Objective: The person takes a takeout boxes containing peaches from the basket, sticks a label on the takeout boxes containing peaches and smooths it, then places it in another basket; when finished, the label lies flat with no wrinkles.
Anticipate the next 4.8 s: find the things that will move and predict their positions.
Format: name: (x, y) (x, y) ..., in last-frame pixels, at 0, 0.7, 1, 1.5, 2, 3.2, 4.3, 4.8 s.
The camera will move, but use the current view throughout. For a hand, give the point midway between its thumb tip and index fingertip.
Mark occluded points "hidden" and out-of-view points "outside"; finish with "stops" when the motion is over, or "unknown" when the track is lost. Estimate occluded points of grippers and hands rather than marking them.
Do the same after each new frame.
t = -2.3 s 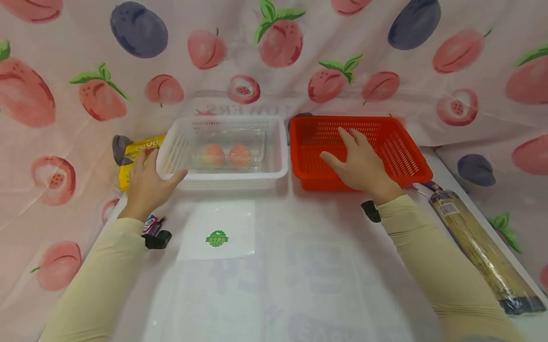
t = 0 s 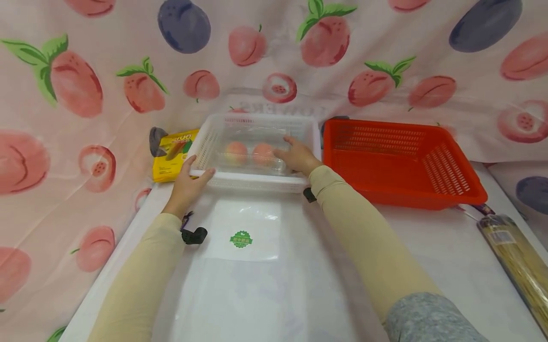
clear plastic takeout box of peaches: (252, 148) (257, 141) (267, 134) (287, 131) (316, 146) (352, 229) (360, 235) (362, 233)
right hand: (279, 144) (285, 137) (297, 129) (326, 126) (360, 144) (404, 227) (405, 233) (413, 228)

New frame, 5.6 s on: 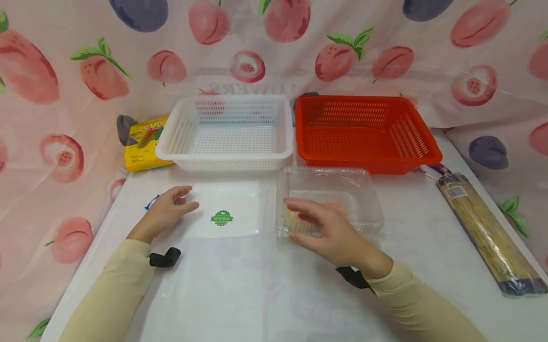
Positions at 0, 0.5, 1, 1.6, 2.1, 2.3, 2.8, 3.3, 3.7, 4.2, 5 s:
round green and white label sticker: (222, 218) (222, 218) (222, 218) (222, 218) (222, 218) (222, 222) (220, 225) (217, 217) (221, 216) (223, 220) (306, 183)
left hand: (199, 196) (200, 199) (203, 200) (205, 196) (207, 196) (209, 205) (209, 213) (204, 200) (206, 194) (208, 194) (207, 203)
right hand: (288, 221) (237, 249) (238, 248) (241, 246) (241, 247) (241, 248) (241, 246) (234, 241) (234, 229) (231, 223) (310, 185)

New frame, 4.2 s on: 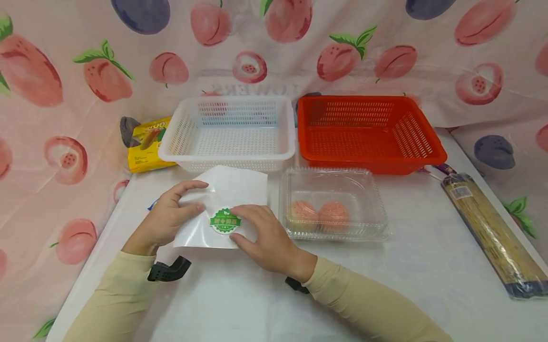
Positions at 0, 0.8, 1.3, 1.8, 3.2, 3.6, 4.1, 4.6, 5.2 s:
round green and white label sticker: (225, 221) (309, 184) (330, 192) (329, 191) (331, 191) (331, 192) stops
left hand: (210, 195) (209, 204) (215, 201) (215, 197) (241, 197) (272, 211) (286, 218) (287, 213) (290, 215)
right hand: (233, 224) (312, 186) (333, 192) (335, 190) (329, 193) (362, 190) (376, 203) stops

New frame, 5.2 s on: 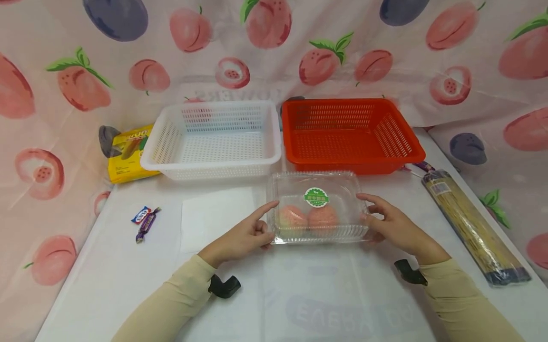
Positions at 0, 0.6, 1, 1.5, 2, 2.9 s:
clear plastic takeout box of peaches: (317, 206) (325, 206) (342, 185) (361, 150) (362, 128) (356, 124)
round green and white label sticker: (316, 198) (324, 196) (342, 175) (362, 140) (362, 116) (353, 115)
left hand: (278, 219) (281, 220) (289, 197) (310, 162) (315, 136) (299, 155)
right hand: (358, 206) (370, 206) (393, 190) (412, 154) (407, 129) (394, 119)

